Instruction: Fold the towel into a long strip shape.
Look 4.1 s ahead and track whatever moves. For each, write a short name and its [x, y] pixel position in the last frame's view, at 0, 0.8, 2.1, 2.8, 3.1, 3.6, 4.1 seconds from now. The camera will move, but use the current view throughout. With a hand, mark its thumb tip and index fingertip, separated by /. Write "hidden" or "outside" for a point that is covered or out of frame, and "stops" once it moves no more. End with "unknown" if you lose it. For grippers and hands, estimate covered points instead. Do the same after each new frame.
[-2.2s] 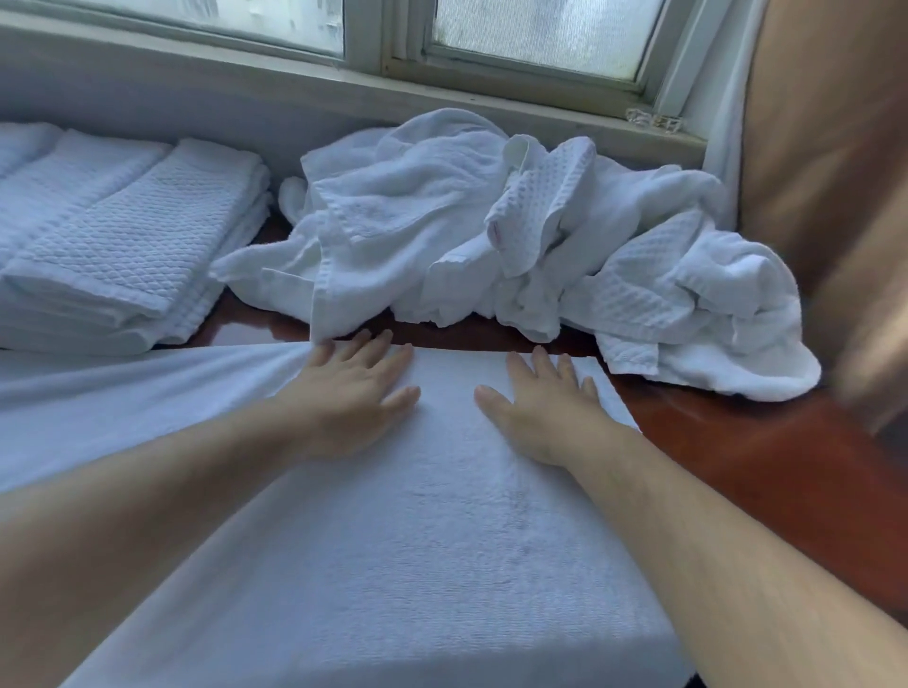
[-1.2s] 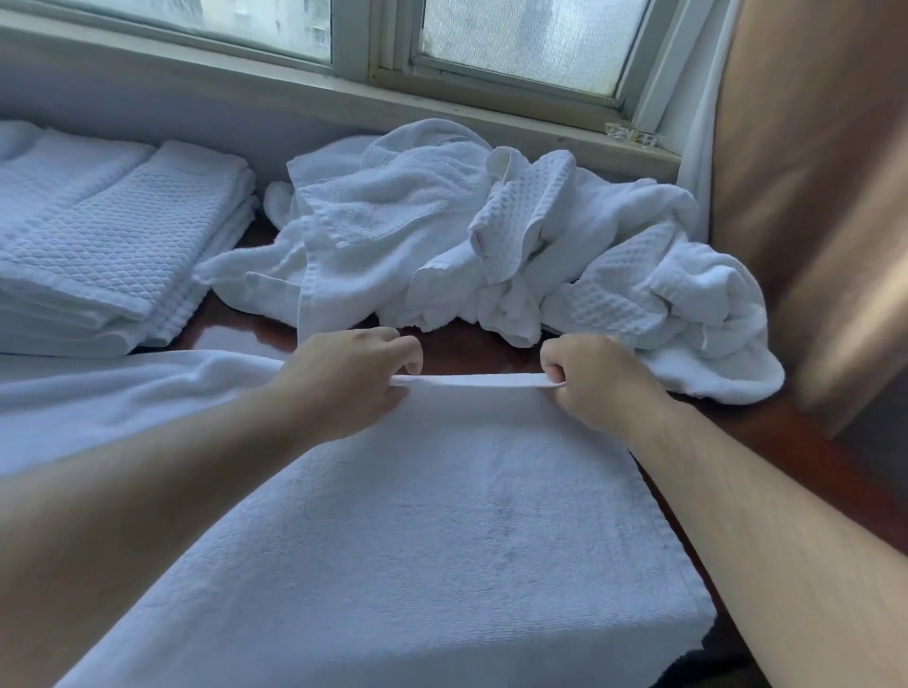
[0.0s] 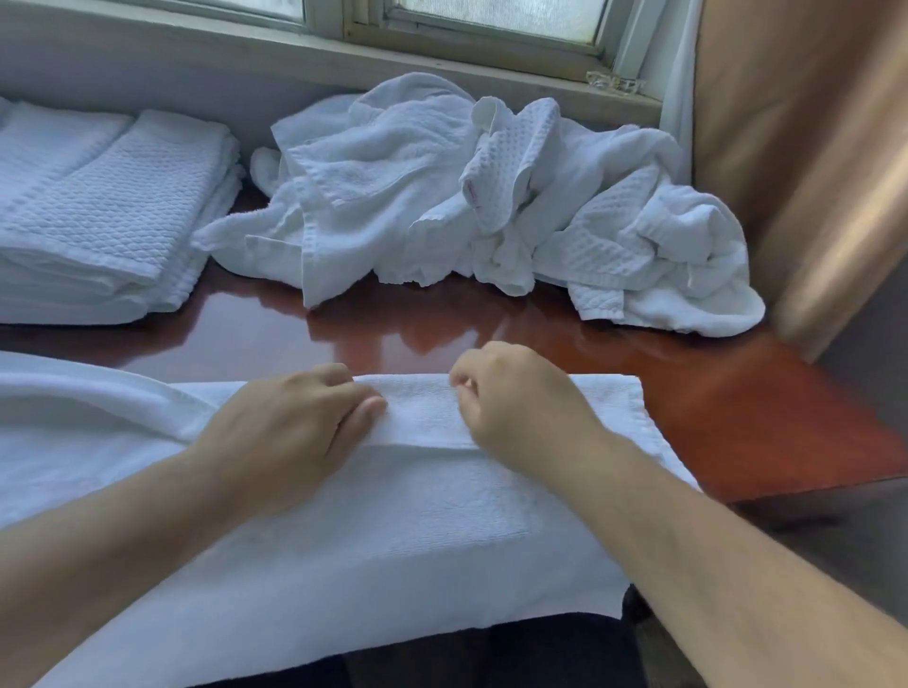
white towel with red flower logo: [263, 546] [272, 489] [343, 393] [321, 519] [313, 523] [317, 496] [305, 491]
left hand: [380, 393]/[377, 406] [340, 381]/[300, 362] outside outside outside outside outside
right hand: [459, 375]/[459, 381] [416, 355]/[466, 361] [169, 356]/[149, 354] [120, 469]/[130, 445] [110, 463]/[123, 456] [75, 415]/[109, 396] [182, 403]/[181, 387]

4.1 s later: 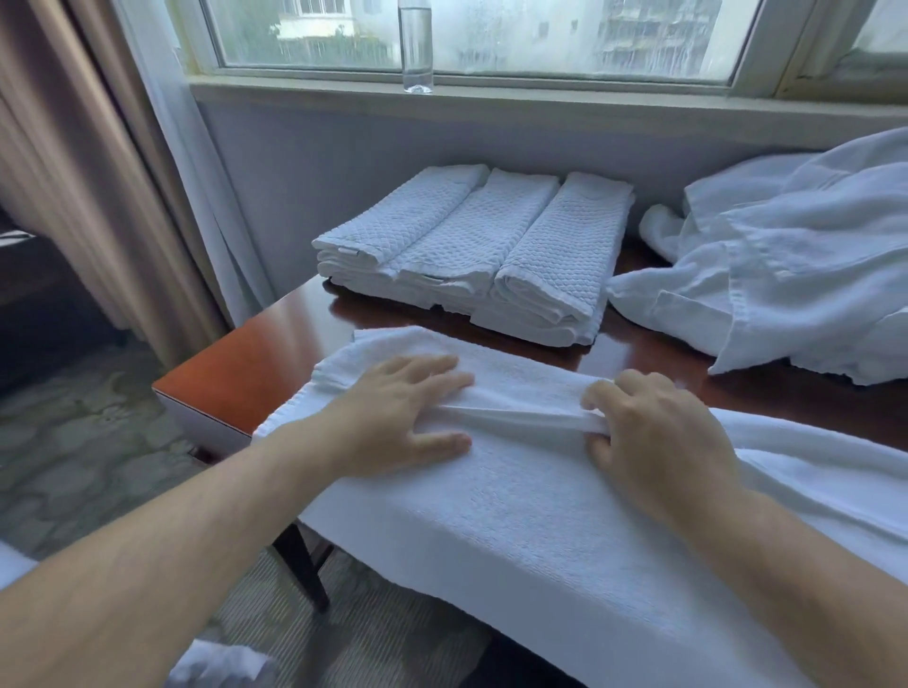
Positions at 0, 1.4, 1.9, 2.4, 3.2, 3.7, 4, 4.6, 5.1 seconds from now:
white towel with red flower logo: [688, 567] [717, 657] [710, 634] [653, 567] [690, 558] [676, 444] [668, 433] [650, 432] [645, 430]
left hand: [469, 436]/[474, 377] [823, 534]/[820, 511] [671, 477]/[799, 488] [630, 439]/[627, 384] [489, 364]/[468, 330] [332, 312]/[315, 305] [319, 318]/[317, 327] [346, 317]/[335, 302] [343, 300]/[349, 284]
right hand: [602, 433]/[599, 418] outside outside [785, 498]/[797, 442] [658, 447]/[670, 395] [493, 386]/[497, 377] [418, 378]/[420, 368] [398, 384]/[398, 364] [400, 393]/[406, 358]

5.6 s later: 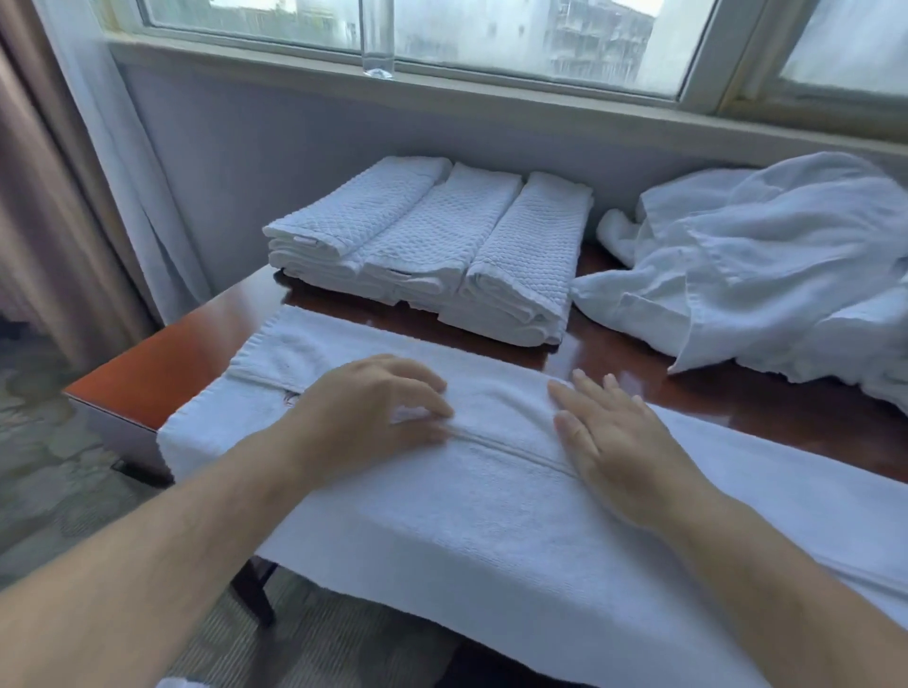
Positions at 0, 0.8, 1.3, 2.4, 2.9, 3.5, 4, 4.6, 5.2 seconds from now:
white towel with red flower logo: [610, 532] [638, 544] [635, 475] [641, 545] [652, 577] [649, 540] [674, 513] [630, 508] [554, 460]
left hand: [452, 429]/[454, 413] [431, 409]/[421, 410] [759, 495]/[774, 448] outside outside outside outside/[846, 477] [808, 448]/[785, 431] [501, 500]/[486, 461]
right hand: [560, 409]/[546, 376] [590, 418]/[579, 381] [871, 511]/[892, 470] outside outside outside outside outside [579, 489]/[558, 449]

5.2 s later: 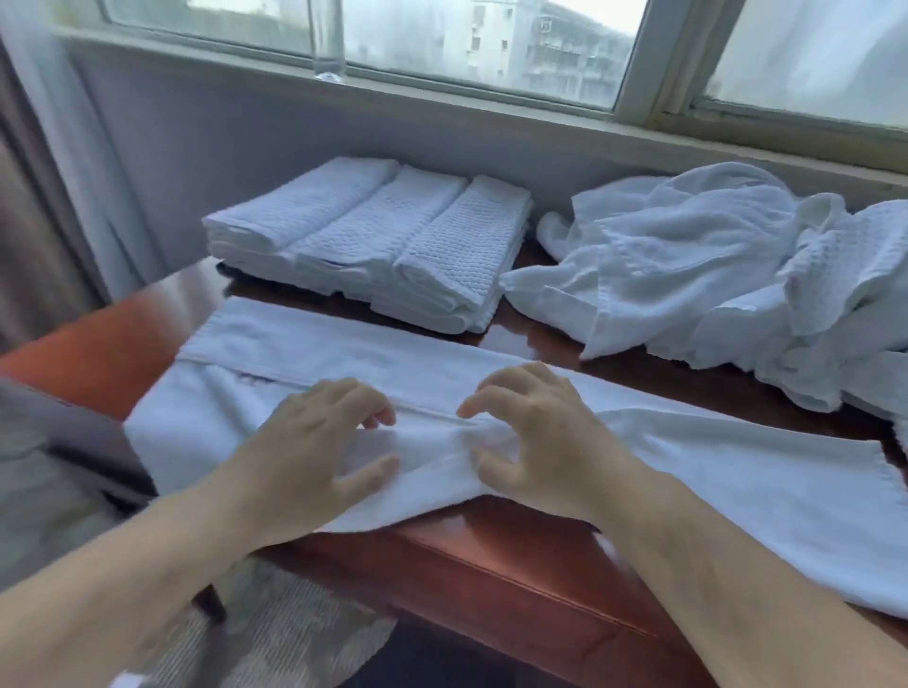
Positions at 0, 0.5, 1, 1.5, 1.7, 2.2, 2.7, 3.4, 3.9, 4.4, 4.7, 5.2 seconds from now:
white towel with red flower logo: [475, 440] [494, 430] [461, 433] [474, 425] [465, 422] [467, 422] [486, 422] [485, 420] [496, 416] [518, 390] [522, 401] [511, 404]
left hand: [395, 462]/[390, 430] [247, 417]/[234, 429] [174, 425]/[196, 356] [214, 298]/[220, 311] [262, 306]/[251, 319] [253, 291]/[230, 312] [305, 341]/[307, 310] [492, 365]/[476, 358] [527, 350]/[522, 340] [735, 444]/[743, 409] [738, 443]/[751, 428] [720, 451]/[728, 435]
right hand: [470, 454]/[460, 421] [284, 532]/[314, 492] [329, 328]/[351, 339] [343, 306]/[363, 329] [342, 319]/[349, 324] [370, 314]/[396, 341] [490, 366]/[537, 382] [609, 386]/[649, 410] [685, 399]/[724, 429] [858, 440]/[859, 448] [888, 453]/outside [900, 508]/outside

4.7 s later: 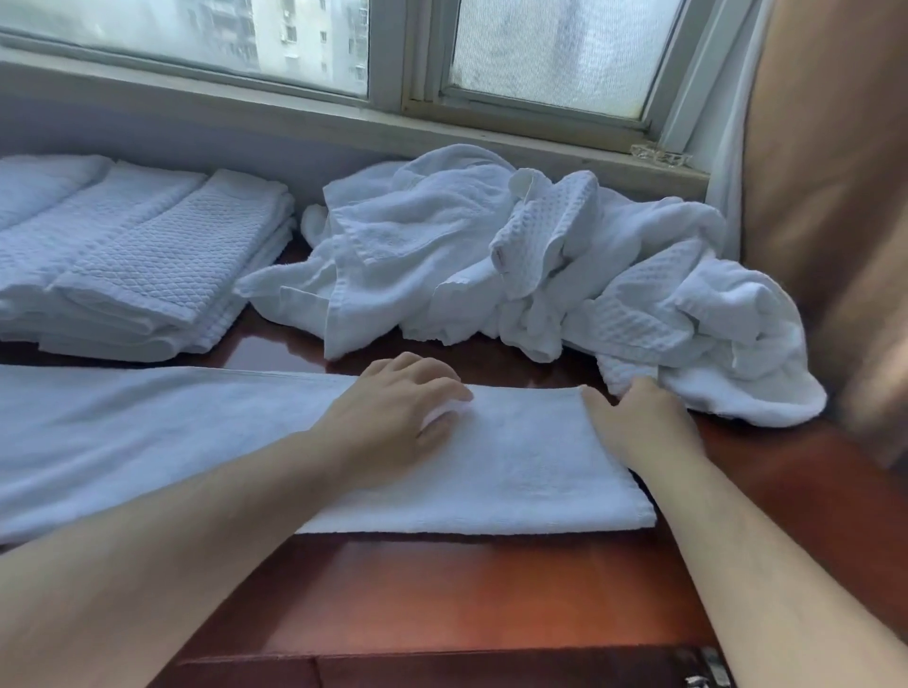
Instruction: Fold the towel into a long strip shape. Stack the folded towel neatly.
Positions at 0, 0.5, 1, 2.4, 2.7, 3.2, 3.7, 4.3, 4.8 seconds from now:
white towel with red flower logo: [227, 426] [205, 427] [195, 418] [236, 480] [102, 447] outside [65, 443] [76, 440] outside
left hand: [456, 412]/[473, 393] [437, 425]/[454, 406] [382, 440]/[398, 391] [154, 244]/[219, 348] outside outside outside outside/[17, 377] outside
right hand: [586, 386]/[623, 403] [587, 433]/[607, 444] [583, 421]/[609, 443] [228, 296]/[223, 310] outside outside [94, 356]/[98, 358] [194, 379]/[264, 317] outside

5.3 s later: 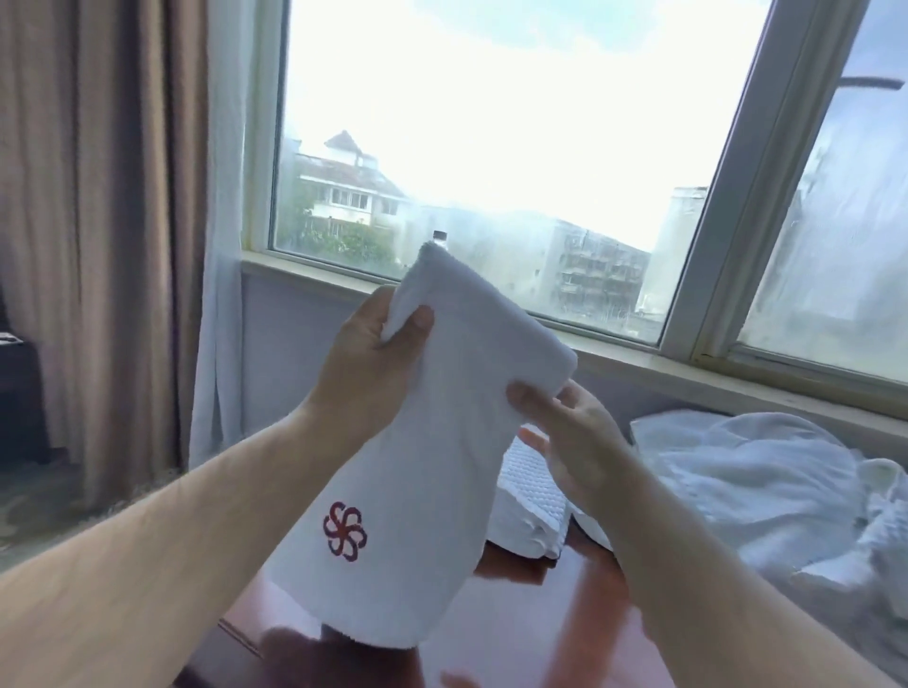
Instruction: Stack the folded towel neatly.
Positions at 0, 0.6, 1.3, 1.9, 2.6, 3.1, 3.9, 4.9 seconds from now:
white towel with red flower logo: [426, 454] [387, 422] [379, 469] [415, 427] [405, 411] [436, 387] [436, 387] hidden
left hand: [426, 305]/[433, 315] [372, 273]/[372, 290] [390, 389]/[391, 390] [393, 388]/[370, 400] [363, 391]/[340, 406] [376, 402]/[364, 390] [847, 600]/[834, 532] outside
right hand: [498, 392]/[503, 370] [444, 307]/[436, 310] [438, 408]/[431, 400] [448, 389]/[448, 397] [412, 425]/[414, 430] [473, 432]/[482, 439] outside outside

